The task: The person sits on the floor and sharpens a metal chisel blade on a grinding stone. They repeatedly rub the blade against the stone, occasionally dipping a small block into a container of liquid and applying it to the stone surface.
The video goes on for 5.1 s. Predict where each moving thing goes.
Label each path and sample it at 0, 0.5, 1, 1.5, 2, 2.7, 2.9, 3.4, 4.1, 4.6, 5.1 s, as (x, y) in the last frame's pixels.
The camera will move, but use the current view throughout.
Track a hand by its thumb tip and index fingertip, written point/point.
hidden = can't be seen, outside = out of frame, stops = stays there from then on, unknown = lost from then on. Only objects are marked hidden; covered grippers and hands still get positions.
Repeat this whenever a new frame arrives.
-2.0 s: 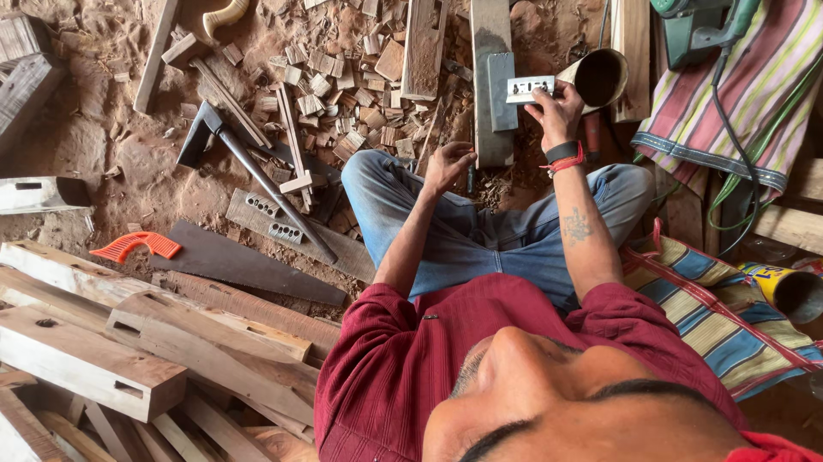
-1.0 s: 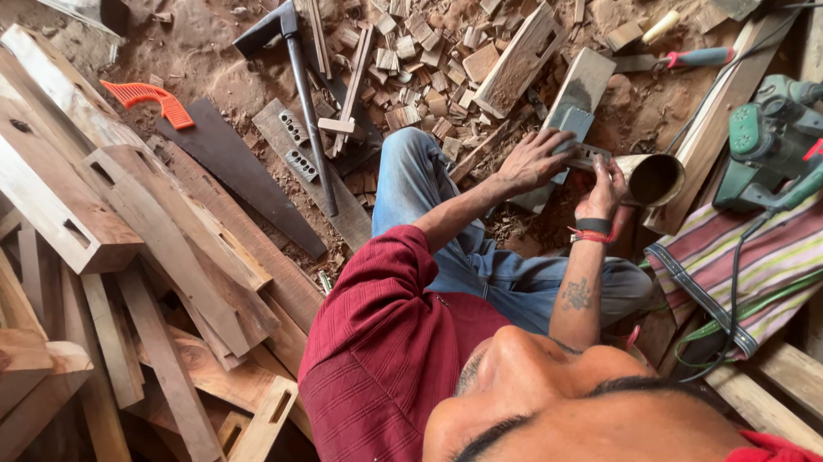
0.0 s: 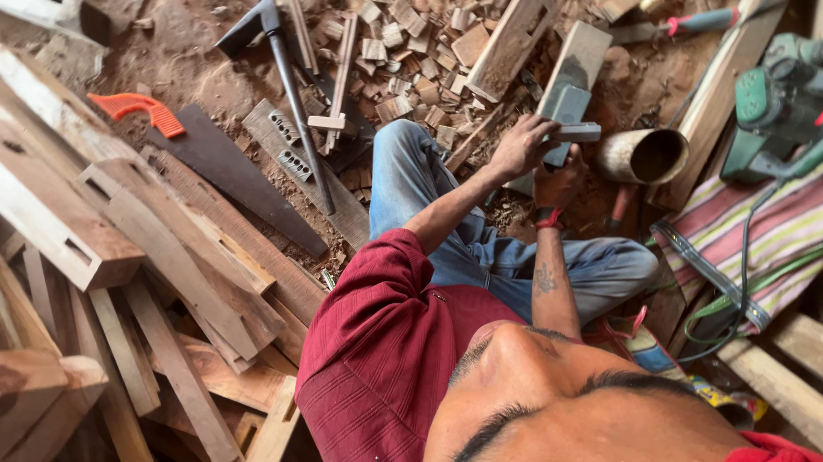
metal planer blade in sharpening holder: (572, 132) (564, 141) (566, 129) (509, 96) (548, 140) (532, 148) (555, 125) (558, 109) (537, 141) (536, 153) (535, 154)
left hand: (560, 142)/(562, 120) (552, 150)/(555, 127) (536, 139)/(549, 115) (494, 103)/(491, 87) (540, 138)/(544, 126) (515, 157)/(535, 151) (539, 127)/(567, 115) (541, 117)/(558, 110) (529, 134)/(556, 123) (529, 144)/(547, 137) (531, 141)/(538, 141)
right hand: (537, 152)/(578, 137) (539, 156)/(568, 147) (546, 131)/(576, 123) (540, 122)/(581, 120) unknown

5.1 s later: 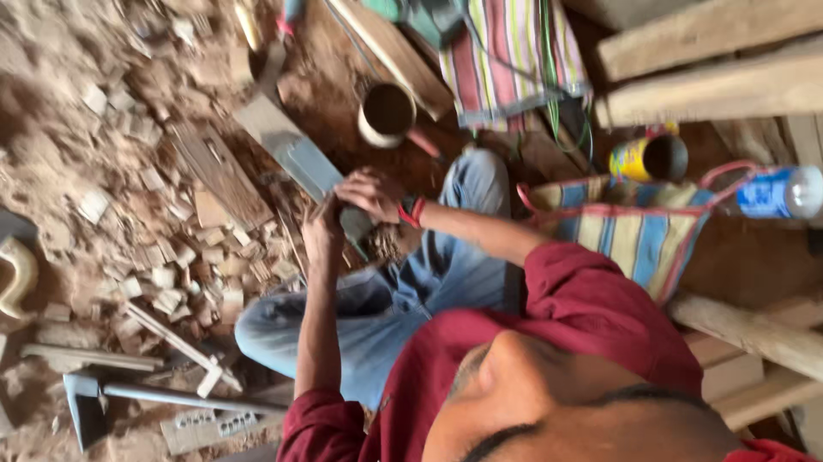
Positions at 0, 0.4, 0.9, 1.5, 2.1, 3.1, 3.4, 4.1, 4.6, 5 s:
metal planer blade in sharpening holder: (337, 194) (331, 190) (334, 191) (330, 177) (304, 142) (301, 144) (321, 162) (315, 155) stops
left hand: (325, 190)/(329, 182) (327, 189)/(330, 172) (322, 178)/(326, 163) (325, 186)/(325, 156) (305, 158)/(308, 132) (307, 160)/(311, 139) (319, 177)/(319, 152) (313, 170)/(311, 142) stops
right hand: (332, 189)/(314, 180) (334, 184)/(314, 175) (329, 180)/(308, 173) (344, 182)/(317, 167) (321, 151)/(298, 140) (326, 153)/(305, 142) (339, 167)/(318, 160) (326, 153)/(310, 151) (326, 162)/(308, 150) (331, 160)/(310, 153)

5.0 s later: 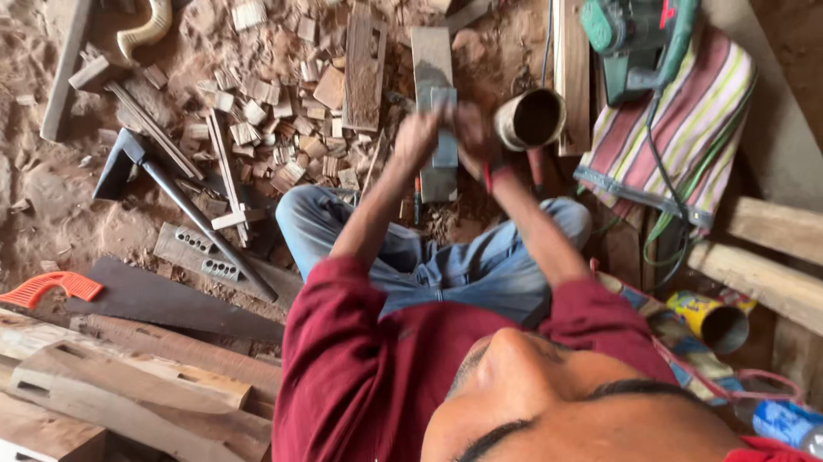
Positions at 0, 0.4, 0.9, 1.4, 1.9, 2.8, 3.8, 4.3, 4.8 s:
metal planer blade in sharpening holder: (444, 113) (445, 96) (444, 104) (438, 115) (438, 121) (444, 104) (438, 135) (449, 151) (453, 147)
left hand: (430, 124)/(448, 104) (436, 112)/(451, 98) (437, 118)/(452, 101) (430, 120)/(444, 99) (424, 125)/(441, 102) (435, 113)/(447, 92) (430, 131)/(445, 114) (445, 136)/(456, 121) (452, 137)/(457, 122)
right hand: (453, 125)/(444, 107) (450, 122)/(448, 99) (451, 121)/(442, 99) (440, 131)/(431, 111) (447, 124)/(439, 105) (457, 134)/(447, 97) (454, 137)/(444, 118) (459, 153)/(447, 131) (463, 154)/(459, 131)

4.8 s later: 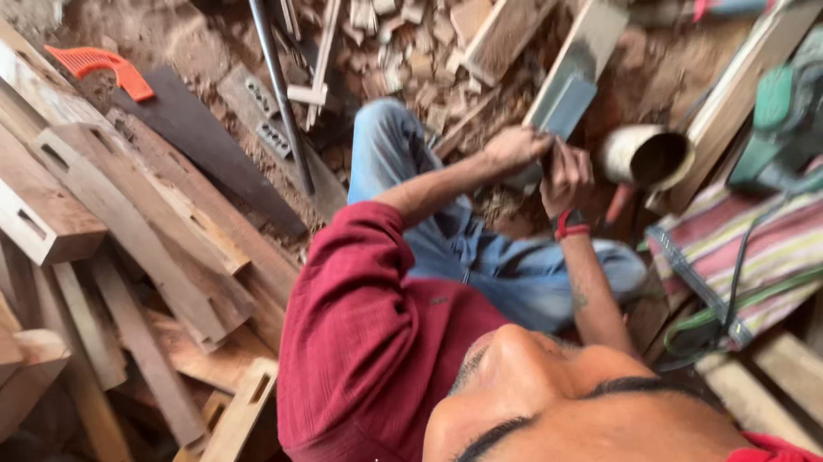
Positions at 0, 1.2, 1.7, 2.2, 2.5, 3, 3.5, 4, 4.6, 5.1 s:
metal planer blade in sharpening holder: (549, 142) (580, 88) (558, 116) (553, 117) (563, 94) (567, 89) (563, 90) (558, 93) (539, 137) (527, 142)
left hand: (555, 132)/(570, 120) (572, 103)/(587, 92) (537, 116)/(565, 103) (541, 116)/(560, 108) (544, 96)/(546, 100) (546, 89)/(568, 80) (546, 97)/(566, 82) (532, 100)/(568, 84) (536, 128)/(559, 117) (533, 127)/(542, 123)
right hand: (554, 154)/(564, 129) (582, 120)/(584, 89) (564, 126)/(563, 101) (548, 137)/(554, 114) (566, 113)/(573, 87) (558, 97)/(572, 72) (559, 105)/(569, 78) (559, 113)/(567, 90) (551, 133)/(557, 110) (528, 132)/(536, 112)

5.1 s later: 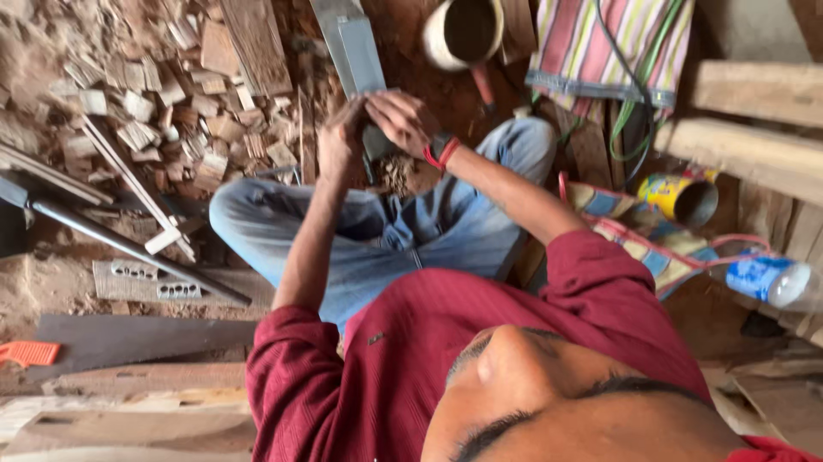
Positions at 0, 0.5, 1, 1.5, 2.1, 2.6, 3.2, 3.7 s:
metal planer blade in sharpening holder: (364, 101) (359, 96) (347, 89) (378, 36) (435, 65) (429, 76) (421, 90) (366, 65)
left hand: (358, 82)/(361, 73) (356, 85)/(356, 73) (342, 71)/(343, 58) (335, 60)/(316, 40) (382, 81)/(347, 48) (384, 102)/(333, 61) (379, 76)/(344, 62) (360, 87)/(344, 66)
right hand: (354, 95)/(343, 74) (350, 84)/(335, 66) (340, 70)/(327, 43) (409, 11)/outside (467, 61)/(444, 47) (447, 61)/(435, 51) (426, 71)/(419, 59) (342, 52)/(360, 23)

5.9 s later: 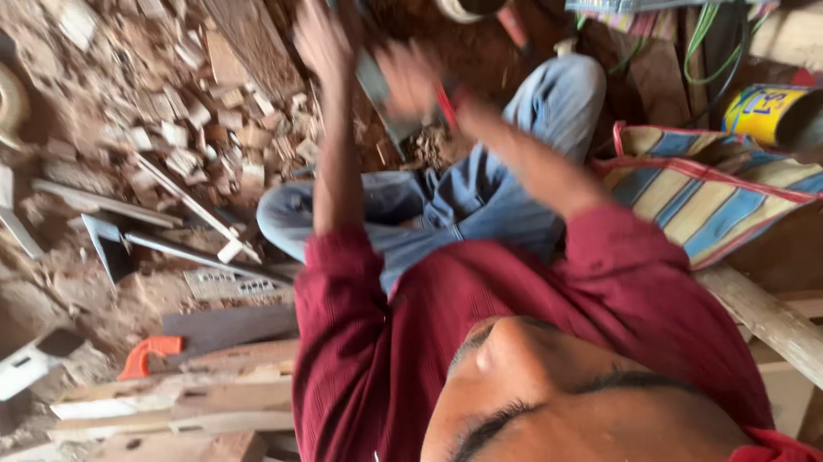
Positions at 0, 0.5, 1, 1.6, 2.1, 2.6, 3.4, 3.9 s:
metal planer blade in sharpening holder: (355, 28) (356, 27) (359, 25) (399, 102) (405, 108) (391, 90) (366, 58) (359, 44)
left hand: outside outside outside (382, 49)/(327, 37) (384, 56)/(331, 39) unknown
right hand: (389, 115)/(378, 54) (393, 104)/(375, 38) (393, 110)/(379, 46) (419, 165)/(404, 98) (420, 158)/(410, 102) (388, 89)/(384, 13) (421, 69)/(422, 14) (372, 69)/(361, 37)

